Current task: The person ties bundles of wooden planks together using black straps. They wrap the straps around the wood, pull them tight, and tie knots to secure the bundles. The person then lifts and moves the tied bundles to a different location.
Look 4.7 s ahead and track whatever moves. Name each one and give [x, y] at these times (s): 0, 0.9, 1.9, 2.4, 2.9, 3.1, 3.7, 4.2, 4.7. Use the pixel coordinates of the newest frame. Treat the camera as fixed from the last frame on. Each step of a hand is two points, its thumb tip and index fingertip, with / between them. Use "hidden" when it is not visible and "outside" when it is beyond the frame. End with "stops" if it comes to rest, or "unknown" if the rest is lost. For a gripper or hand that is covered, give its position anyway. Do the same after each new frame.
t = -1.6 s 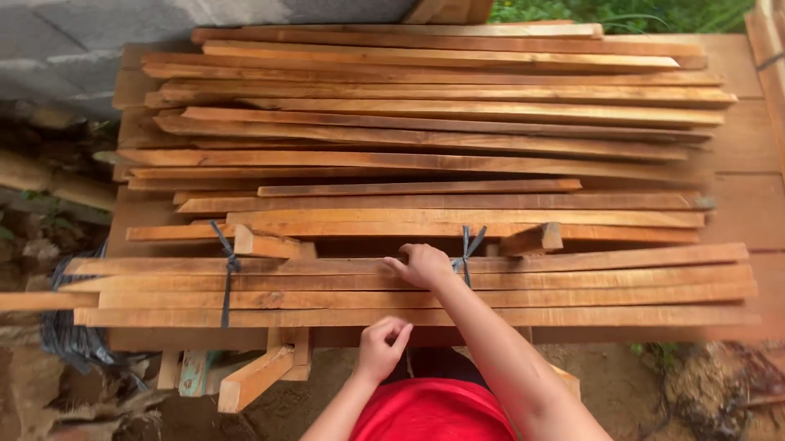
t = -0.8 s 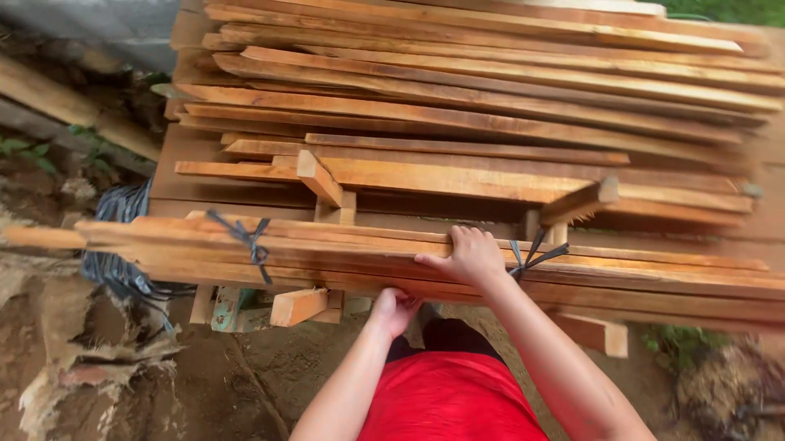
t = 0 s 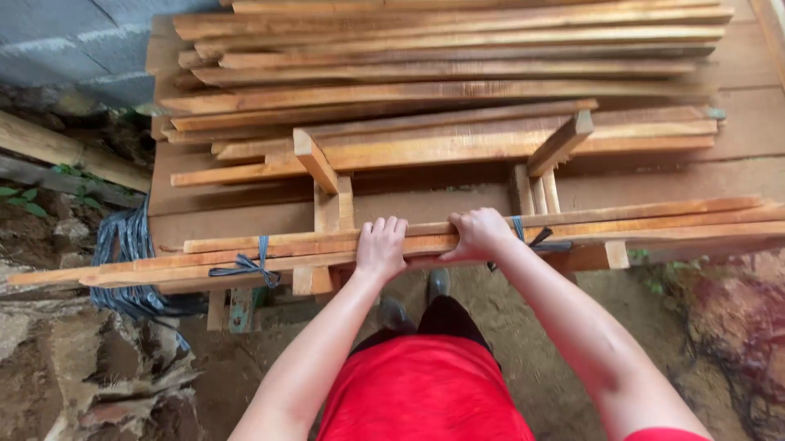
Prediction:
strap-tied bundle of wooden planks: [435, 240] [382, 257] [345, 274] [360, 261] [401, 256] [399, 241] [410, 249] [400, 251] [396, 250]
left hand: [397, 258]/[400, 231] [202, 305]/[190, 296] [203, 293]/[229, 281] [214, 278]/[249, 266] [231, 258]/[249, 270] [192, 257]/[144, 271] [481, 231]/[467, 236] [489, 217]/[475, 239] [486, 223]/[477, 230]
right hand: [444, 268]/[462, 235] [286, 242]/[291, 232] [194, 263]/[212, 267] [271, 267]/[293, 256] [282, 248]/[300, 237] [345, 226]/[339, 226] [468, 257]/[466, 261] [493, 223]/[465, 226] [491, 237]/[465, 246]

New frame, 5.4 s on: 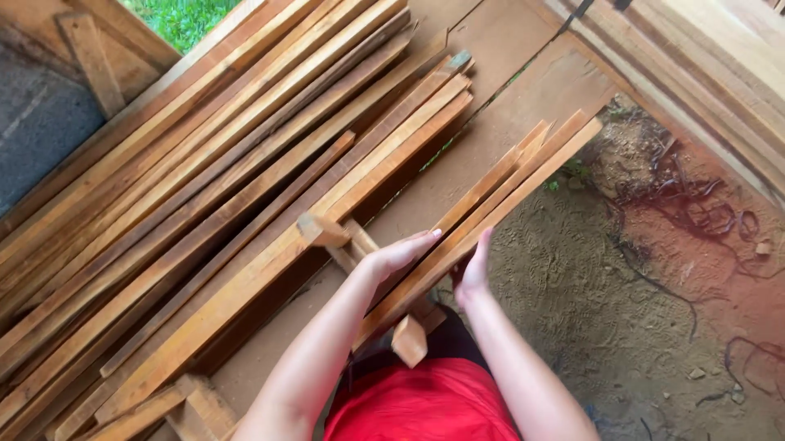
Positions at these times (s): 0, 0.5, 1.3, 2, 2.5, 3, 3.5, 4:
strap-tied bundle of wooden planks: [365, 326] [381, 313] [277, 433] [263, 434] [320, 396] [284, 410] [289, 404] [271, 414]
left hand: [438, 233]/[435, 234] [461, 227]/[441, 220] [276, 432]/[255, 411] outside/[248, 420] outside [264, 436]/[306, 411] [286, 419]/[307, 395] outside
right hand: [490, 234]/[466, 229] [492, 241]/[451, 234] [289, 346]/[285, 308] outside/[284, 396] [297, 383]/[338, 365] [264, 390]/[314, 357] [263, 371]/[307, 350] [251, 403]/[258, 376]

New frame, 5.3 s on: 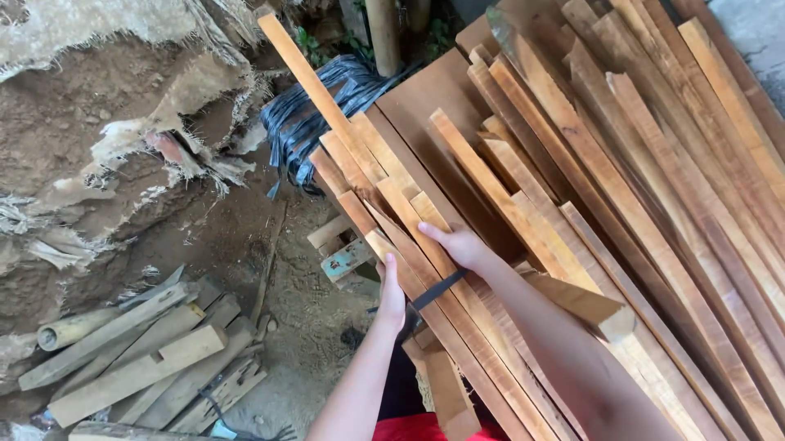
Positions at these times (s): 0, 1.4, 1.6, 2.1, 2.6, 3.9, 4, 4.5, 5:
strap-tied bundle of wooden planks: [521, 392] [547, 413] [548, 405] [565, 422] [568, 422] outside [575, 434] outside outside
left hand: [384, 261]/[388, 253] [509, 389]/[507, 376] [520, 384]/[526, 370] outside outside [585, 422]/[573, 364] [587, 430]/[568, 366] outside/[579, 375] outside/[577, 413]
right hand: [423, 229]/[428, 230] [557, 373]/[547, 370] [563, 369]/[560, 365] [644, 423]/[649, 422] outside outside outside outside outside

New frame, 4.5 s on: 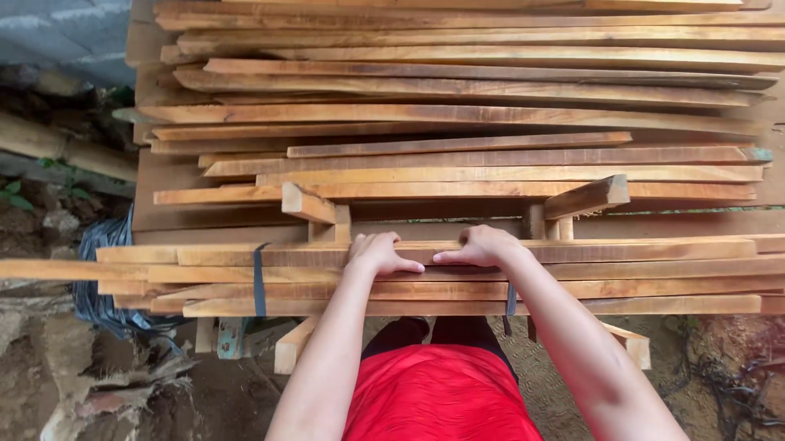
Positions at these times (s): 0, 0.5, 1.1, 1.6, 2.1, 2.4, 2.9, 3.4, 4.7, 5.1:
strap-tied bundle of wooden planks: [429, 278] [435, 290] [437, 296] [437, 283] [420, 289] [416, 289] [426, 285] [430, 293] [393, 300] [400, 303]
left hand: [423, 273]/[395, 239] [397, 311]/[389, 267] [401, 318]/[403, 276] [511, 255]/[493, 249] [553, 256]/[524, 261] [560, 256]/[522, 260] [546, 270]/[530, 254] [433, 316]/[442, 275] [197, 336]/[232, 312] [200, 345]/[236, 307]
right hand: [436, 262]/[465, 250] [438, 315]/[472, 272] [456, 322]/[471, 283] [536, 317]/[523, 321] [563, 274]/[533, 266] [568, 270]/[533, 266] [509, 317]/[507, 306] [459, 308]/[478, 280] [225, 307]/[247, 288] [211, 310]/[236, 300]

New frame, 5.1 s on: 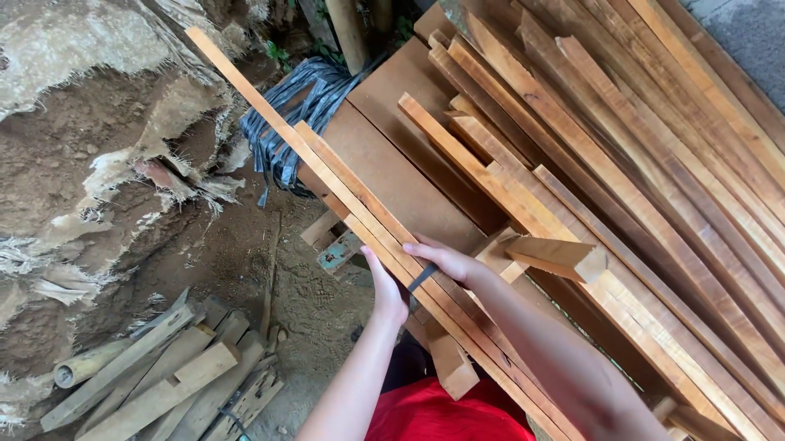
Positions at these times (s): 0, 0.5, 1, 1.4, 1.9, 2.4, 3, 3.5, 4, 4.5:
strap-tied bundle of wooden planks: [505, 361] [513, 359] [513, 359] [522, 370] [553, 369] [550, 370] [557, 379] [590, 394] [596, 405] [630, 432]
left hand: [360, 253]/[392, 239] [377, 279]/[394, 283] [510, 383]/[494, 362] [540, 367]/[521, 361] [552, 359]/[526, 348] [507, 358]/[506, 348] [508, 359]/[508, 363] [635, 427]/[623, 417] outside/[650, 416] [646, 436]/[658, 414]
right hand: [407, 245]/[404, 238] [444, 248]/[440, 245] [531, 326]/[533, 344] [536, 340]/[516, 364] [569, 331]/[559, 345] [565, 342]/[574, 349] [574, 334]/[582, 341] outside outside/[596, 440] outside

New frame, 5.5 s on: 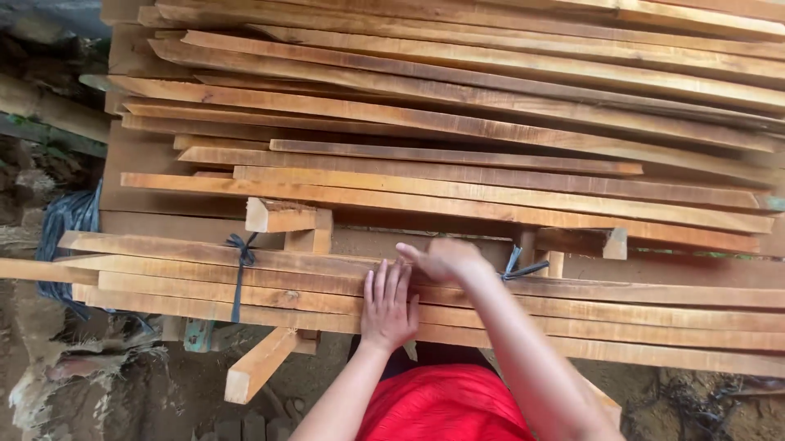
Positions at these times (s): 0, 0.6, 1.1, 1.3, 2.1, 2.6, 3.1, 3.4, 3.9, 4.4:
strap-tied bundle of wooden planks: [417, 303] [402, 308] [271, 336] [243, 343] [283, 314] [377, 297] [403, 291] [401, 296] [406, 289] [409, 289]
left hand: [417, 301]/[405, 270] [419, 297]/[401, 264] [213, 354]/[205, 330] [121, 321]/[91, 335] [160, 308]/[198, 301] [266, 352]/[279, 341] [312, 337]/[325, 329] [309, 296]/[337, 294] [312, 293]/[339, 300] [311, 290]/[338, 294]
right hand: [400, 250]/[434, 266] [393, 263]/[402, 262] [230, 297]/[228, 282] [169, 286]/[184, 248] [157, 275]/[202, 250] [322, 257]/[330, 245] [376, 269]/[406, 253] [372, 271]/[408, 254] [422, 245]/[437, 227] [526, 285]/[534, 272]

